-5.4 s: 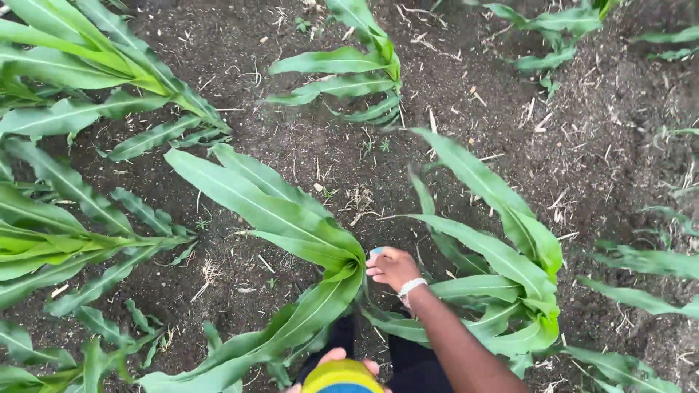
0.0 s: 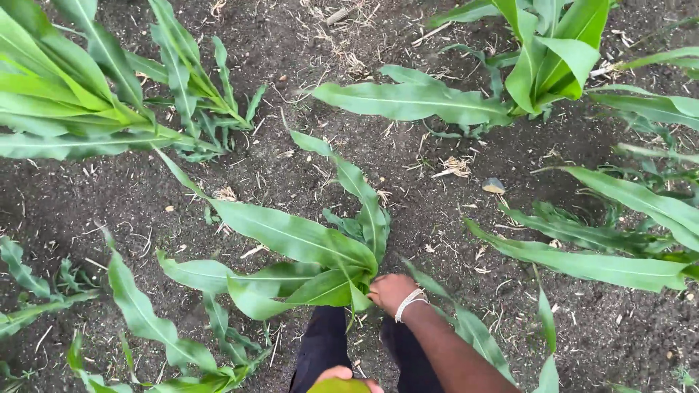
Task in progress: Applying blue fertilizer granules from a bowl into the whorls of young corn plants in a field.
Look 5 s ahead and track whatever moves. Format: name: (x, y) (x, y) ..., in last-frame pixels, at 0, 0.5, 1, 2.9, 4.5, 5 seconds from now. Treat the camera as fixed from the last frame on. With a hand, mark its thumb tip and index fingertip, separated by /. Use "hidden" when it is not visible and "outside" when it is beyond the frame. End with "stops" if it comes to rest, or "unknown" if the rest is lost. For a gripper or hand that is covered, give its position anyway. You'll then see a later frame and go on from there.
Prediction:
yellow bowl of blue fertilizer granules: (339, 388) (331, 378) (379, 307) (554, 226) hidden hidden
left hand: (348, 372)/(373, 387) (340, 361)/(367, 379) (338, 283)/(395, 284) (535, 206)/(565, 212) unknown
right hand: (370, 297)/(378, 295) (373, 304)/(383, 303) (494, 273)/(489, 281) outside outside/(652, 17) outside

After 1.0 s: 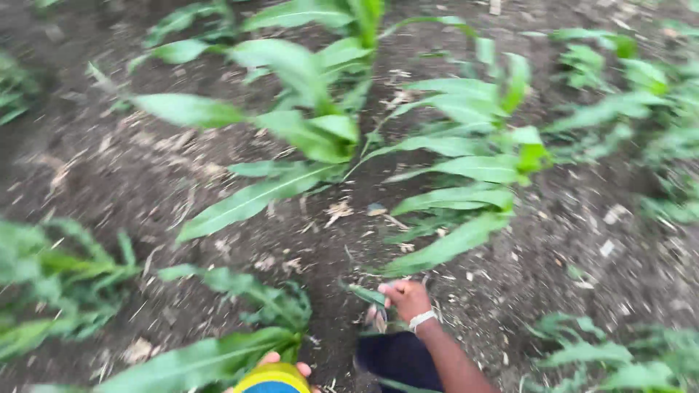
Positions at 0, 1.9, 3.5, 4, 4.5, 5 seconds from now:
yellow bowl of blue fertilizer granules: (272, 383) (392, 234) hidden hidden outside outside
left hand: (229, 385)/(275, 356) (373, 227)/(394, 220) unknown
right hand: (382, 289)/(383, 297) (534, 161)/(533, 177) (381, 52)/(389, 67) (380, 8)/(389, 24) (420, 13)/(420, 24) outside/(458, 10)

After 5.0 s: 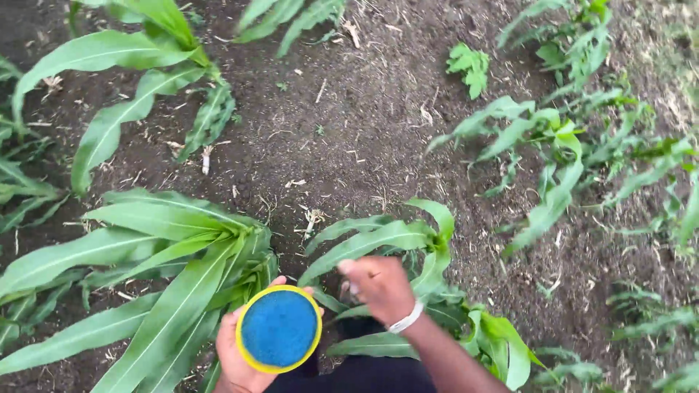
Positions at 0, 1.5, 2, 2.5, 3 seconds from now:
yellow bowl of blue fertilizer granules: (278, 329) (298, 147) (227, 4) outside outside
left hand: (239, 307)/(287, 280) (271, 137)/(295, 117) outside outside outside
right hand: (345, 269)/(348, 288) (305, 136)/(312, 120) outside outside outside

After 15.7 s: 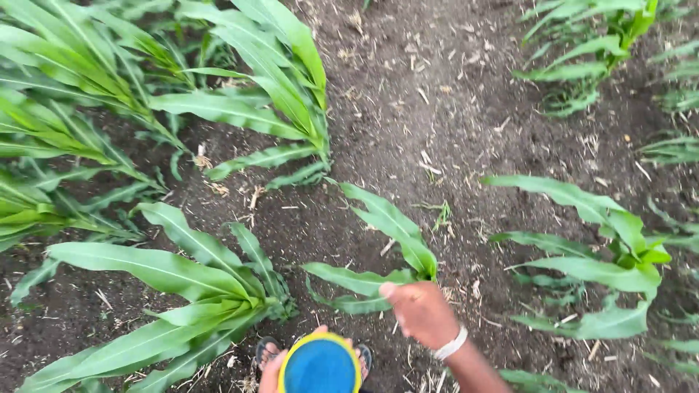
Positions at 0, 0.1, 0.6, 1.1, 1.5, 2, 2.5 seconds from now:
yellow bowl of blue fertilizer granules: hidden (334, 341) (326, 240) (292, 157) (284, 120) (310, 105) (277, 112)
right hand: (388, 291)/(399, 316) (346, 318)/(362, 321) (323, 250)/(338, 241) (326, 84)/(326, 95) (315, 104)/(325, 112) (307, 101)/(315, 111) (320, 128)/(332, 134)

